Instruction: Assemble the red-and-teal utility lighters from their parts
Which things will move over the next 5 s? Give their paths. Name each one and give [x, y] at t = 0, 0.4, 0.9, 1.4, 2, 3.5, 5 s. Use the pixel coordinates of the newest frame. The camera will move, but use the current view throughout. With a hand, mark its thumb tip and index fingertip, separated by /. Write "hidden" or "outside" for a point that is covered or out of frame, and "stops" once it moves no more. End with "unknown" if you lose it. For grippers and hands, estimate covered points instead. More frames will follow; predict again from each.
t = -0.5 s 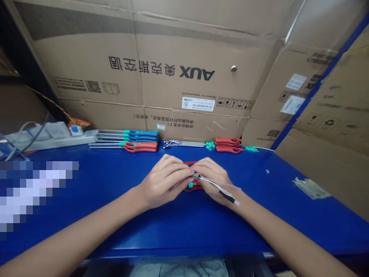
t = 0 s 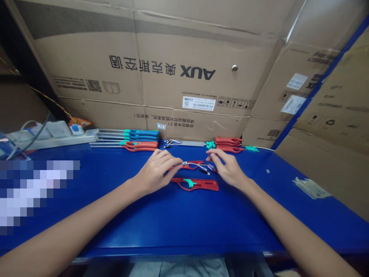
metal nozzle tube with igniter wires: [186, 163] [185, 162] [185, 165] [185, 166] [181, 170] [180, 170] [180, 177]
left hand: [180, 167]/[183, 164] [180, 166]/[182, 163] [180, 168]/[184, 165] [179, 170]/[185, 166] [184, 174]/[187, 170] [181, 171]/[181, 172] [181, 179]/[182, 179]
right hand: [212, 155]/[205, 154] [201, 168]/[199, 167] [201, 169]/[198, 170] [201, 170]/[197, 170] [199, 172]/[194, 173] [201, 179]/[192, 173] [203, 185]/[197, 185]

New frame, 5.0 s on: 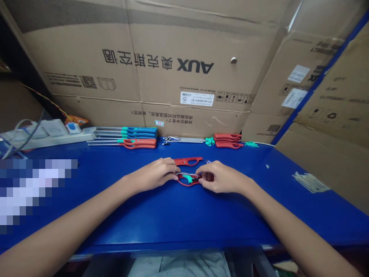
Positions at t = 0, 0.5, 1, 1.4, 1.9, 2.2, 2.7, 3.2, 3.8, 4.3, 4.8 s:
left hand: [180, 176]/[181, 176] [181, 182]/[184, 174] [191, 182]/[188, 179] [189, 182]/[186, 180] [188, 180]/[184, 178] stops

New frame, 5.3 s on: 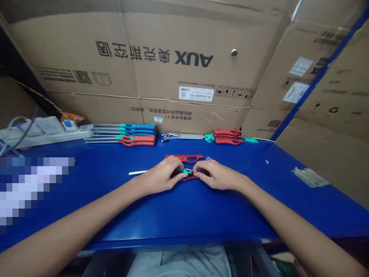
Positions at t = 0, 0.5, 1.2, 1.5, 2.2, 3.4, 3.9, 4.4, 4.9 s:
left hand: [186, 175]/[183, 174] [186, 175]/[183, 174] [163, 173]/[166, 170] [164, 169]/[165, 171] [165, 169]/[165, 171] [163, 170]/[164, 177] [160, 169]/[165, 176] [174, 176]/[172, 173] [183, 186]/[179, 180]

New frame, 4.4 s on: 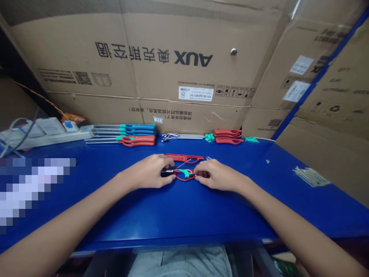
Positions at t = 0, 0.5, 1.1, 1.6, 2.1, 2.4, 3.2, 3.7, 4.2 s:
metal nozzle tube with igniter wires: [169, 172] [171, 177] stops
red lighter shell with teal trigger: [191, 175] [191, 181] stops
left hand: [174, 176]/[172, 173] [183, 186]/[179, 180] [183, 190]/[177, 183] [185, 190]/[179, 184] [184, 189]/[177, 183] [184, 189]/[180, 182] [185, 188]/[183, 181] [184, 187]/[186, 179] [185, 187]/[183, 180]
right hand: [197, 177]/[195, 179] [197, 179]/[195, 176] [195, 187]/[189, 182] [198, 187]/[190, 185] [193, 187]/[190, 184] [192, 188]/[189, 184] [193, 187]/[192, 184] [195, 175]/[198, 175] [196, 177]/[195, 180]

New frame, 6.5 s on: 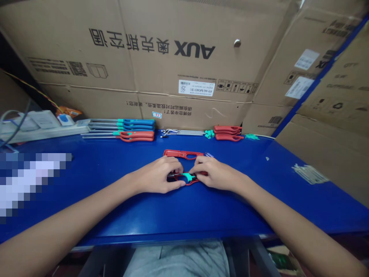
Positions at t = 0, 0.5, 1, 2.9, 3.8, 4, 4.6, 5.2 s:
metal nozzle tube with igniter wires: [171, 175] [171, 175] hidden [171, 174] [162, 176] [162, 178] [116, 180] [113, 180]
red lighter shell with teal trigger: [191, 178] [190, 177] [190, 176] [191, 178] [183, 181] stops
small clear gas tank: hidden hidden hidden [310, 171] [212, 141] [187, 153] [201, 159] [200, 160]
right hand: [197, 174]/[189, 178] [200, 181]/[195, 183] [199, 182]/[195, 182] [302, 174]/[305, 176] [213, 138]/[208, 141] [188, 146]/[187, 153] [192, 160]/[194, 161] [192, 161]/[191, 162]

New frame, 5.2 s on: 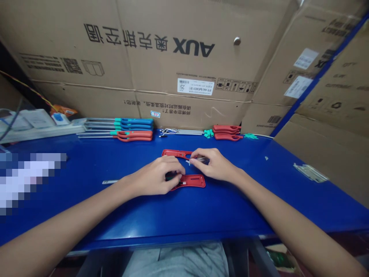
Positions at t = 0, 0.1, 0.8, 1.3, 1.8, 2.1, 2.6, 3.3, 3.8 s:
small clear gas tank: [199, 160] [199, 160] [194, 163] [194, 162] [194, 164] [194, 165] stops
left hand: [180, 177]/[184, 179] [179, 176]/[184, 178] [176, 177]/[178, 177] [175, 177]/[176, 178] [176, 176]/[177, 178] stops
right hand: [191, 161]/[190, 162] [191, 162]/[190, 162] [190, 163]/[189, 165] [189, 169]/[187, 163] [191, 170]/[188, 165] [191, 171]/[188, 166] [187, 176]/[186, 170] [184, 169]/[188, 174] [190, 173]/[190, 170]

